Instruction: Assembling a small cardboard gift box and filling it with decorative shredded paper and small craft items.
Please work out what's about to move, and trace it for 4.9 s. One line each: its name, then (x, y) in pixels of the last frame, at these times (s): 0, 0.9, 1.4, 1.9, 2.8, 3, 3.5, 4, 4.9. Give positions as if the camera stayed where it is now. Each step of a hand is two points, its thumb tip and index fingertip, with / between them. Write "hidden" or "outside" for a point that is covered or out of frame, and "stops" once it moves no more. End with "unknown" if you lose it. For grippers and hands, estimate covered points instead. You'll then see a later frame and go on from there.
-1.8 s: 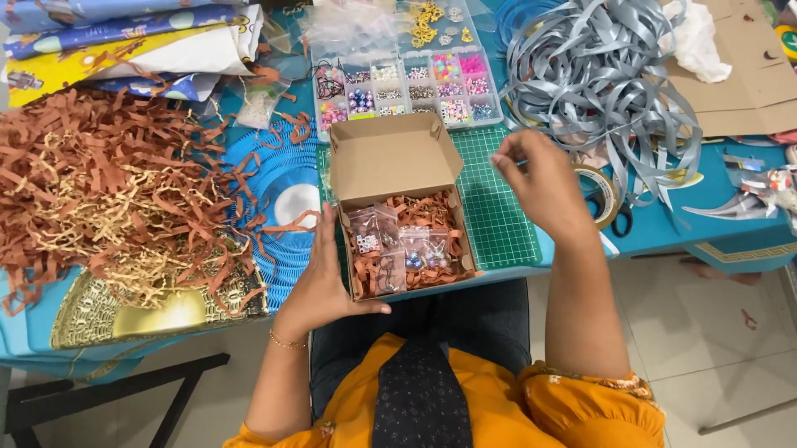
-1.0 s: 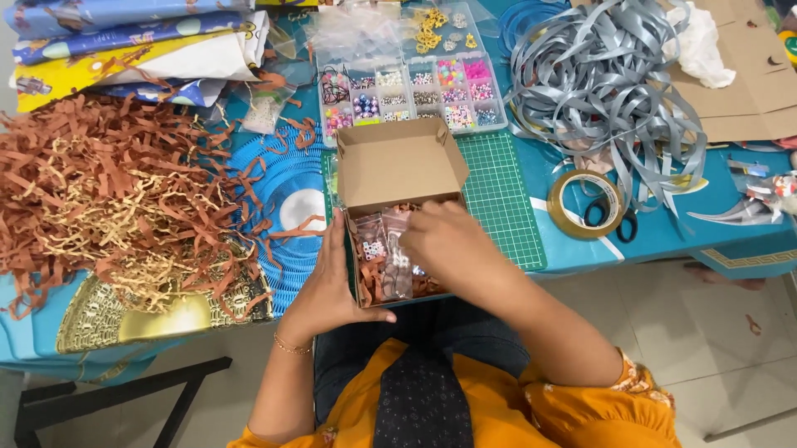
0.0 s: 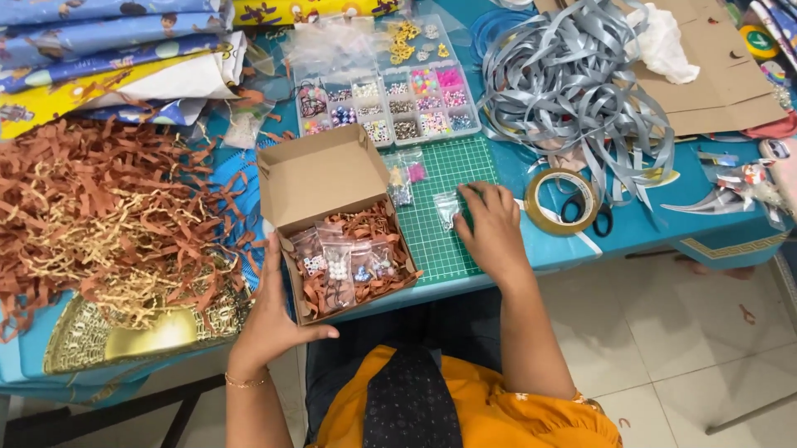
small cardboard gift box: (336, 227) (336, 225) (336, 225) (333, 224) (334, 225) (343, 226) (351, 217) stops
bag of small silver beads: (447, 208) (450, 207) (365, 235) (336, 234) (362, 238) stops
bag of bright pink beads: (415, 169) (415, 169) (415, 169) (415, 169) (436, 175) (449, 199) (450, 188) (339, 280) (333, 282)
bag of blue and silver beads: (401, 192) (401, 192) (401, 192) (401, 192) (401, 192) (401, 192) hidden hidden (427, 193)
left hand: (341, 335)/(273, 235) (291, 336)/(251, 229) (281, 322)/(265, 233) (300, 332)/(272, 236) (339, 325)/(266, 240) (345, 334)/(274, 234) (356, 318)/(291, 235) (355, 321)/(287, 238) (353, 305)/(286, 230)
right hand: (459, 216)/(461, 189) (461, 202)/(457, 196) (396, 230)/(390, 219) (369, 236)/(364, 234) (454, 197)/(435, 179) (456, 203)/(459, 189) (448, 193)/(455, 187) (339, 281)/(346, 277) (454, 214)/(437, 190)

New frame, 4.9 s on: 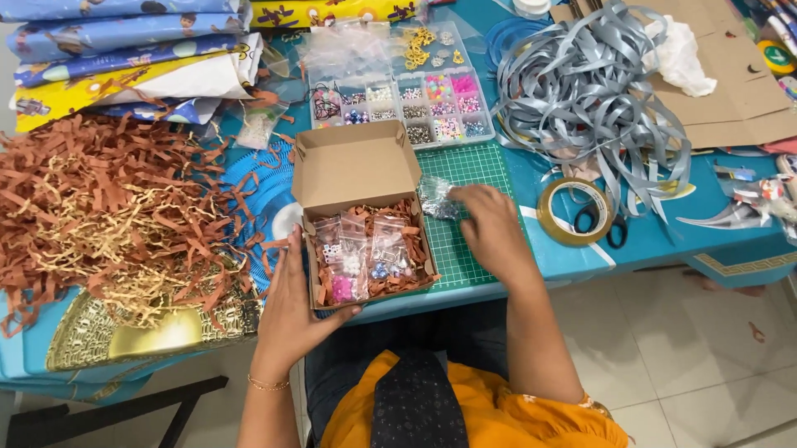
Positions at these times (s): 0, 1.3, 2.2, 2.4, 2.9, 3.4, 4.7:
small cardboard gift box: (362, 215) (365, 215) (361, 211) (361, 211) (361, 211) (361, 212) (328, 230)
bag of blue and silver beads: (437, 199) (434, 203) (326, 257) (347, 252) (365, 250) stops
left hand: (360, 309)/(296, 231) (364, 326)/(290, 236) (354, 286)/(337, 238) (370, 278)/(365, 255) (384, 296)/(369, 249) (313, 218)/(272, 168) (273, 254)/(271, 234)
right hand: (465, 221)/(448, 196) (447, 196)/(442, 182) (380, 238)/(358, 240) (381, 217)/(364, 215) (406, 218)/(398, 219) (431, 206)/(412, 185) (446, 200)/(444, 195)

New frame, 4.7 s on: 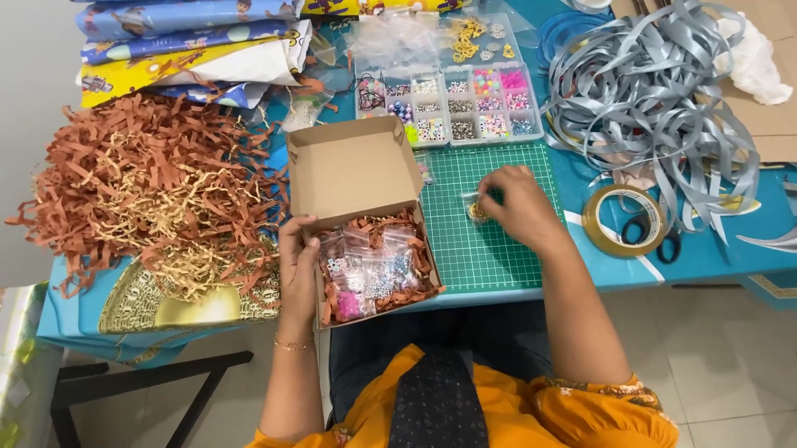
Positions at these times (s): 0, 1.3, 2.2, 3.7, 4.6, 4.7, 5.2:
small cardboard gift box: (364, 221) (508, 181) (505, 182) (504, 174) stops
bag of gold charms: (477, 208) hidden (519, 218) stops
bag of mixed pastel beads: hidden (406, 189) (373, 128) (499, 212) hidden hidden hidden
bag of neon yellow beads: hidden hidden (375, 178) (375, 178) (374, 184) (393, 182) (485, 194)
left hand: (310, 241)/(309, 222) (407, 178)/(399, 171) (378, 136)/(370, 124) (495, 208)/(493, 187) (374, 171)/(370, 169) (382, 174)/(383, 170) (480, 189)/(477, 190)
right hand: (485, 199)/(483, 194) (505, 167)/(502, 154) (550, 219)/(545, 199) (513, 257)/(534, 240) stops

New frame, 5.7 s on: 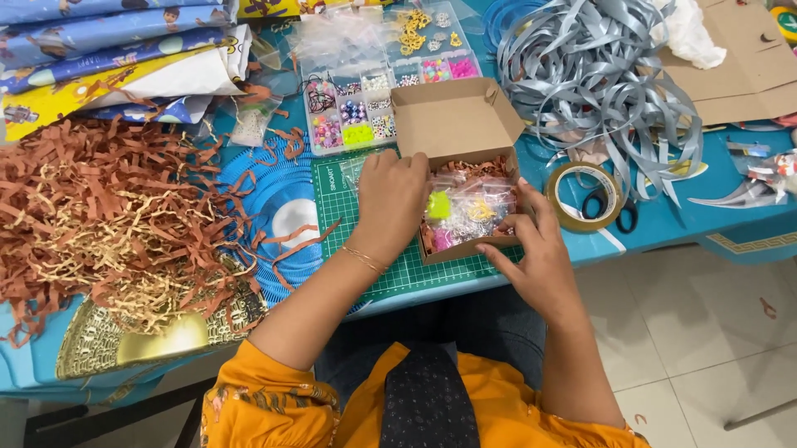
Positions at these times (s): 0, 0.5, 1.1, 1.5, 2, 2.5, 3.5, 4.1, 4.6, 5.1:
bag of small metal charms: (350, 175) (350, 175) (352, 186) (409, 158) (500, 159) (481, 166) hidden hidden hidden hidden
bag of pale pink beads: (379, 167) (379, 167) (379, 167) (379, 167) (379, 167) (379, 167) (374, 159) (484, 174) (465, 190) (479, 189)
left hand: (428, 183)/(422, 176) (359, 147)/(349, 146) (348, 185)/(344, 178) (414, 173)/(417, 151) (493, 175)/(500, 135) (354, 158)/(359, 144) (380, 175)/(374, 143) (400, 180)/(392, 153) (387, 171)/(386, 152) (353, 140)/(372, 152)
right hand: (476, 244)/(499, 231) (476, 243)/(498, 230) (476, 246)/(495, 231) (493, 206)/(504, 150) (507, 168)/(497, 118) (504, 176)/(492, 176) (440, 169)/(434, 140) (492, 170)/(489, 169) (479, 194)/(478, 193) (534, 118)/(539, 118)

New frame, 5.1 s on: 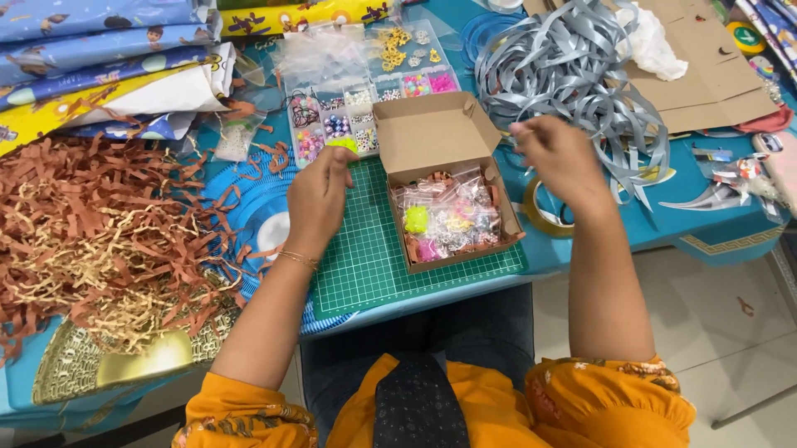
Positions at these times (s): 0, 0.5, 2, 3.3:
small cardboard gift box: (443, 180) (451, 176) (458, 206) (445, 203)
left hand: (341, 151)/(360, 163) (387, 162)/(378, 146) (413, 258)/(407, 228) (479, 242)/(437, 168)
right hand: (515, 128)/(519, 127) (506, 142)/(493, 109) (502, 246)/(528, 213) (452, 188)/(452, 154)

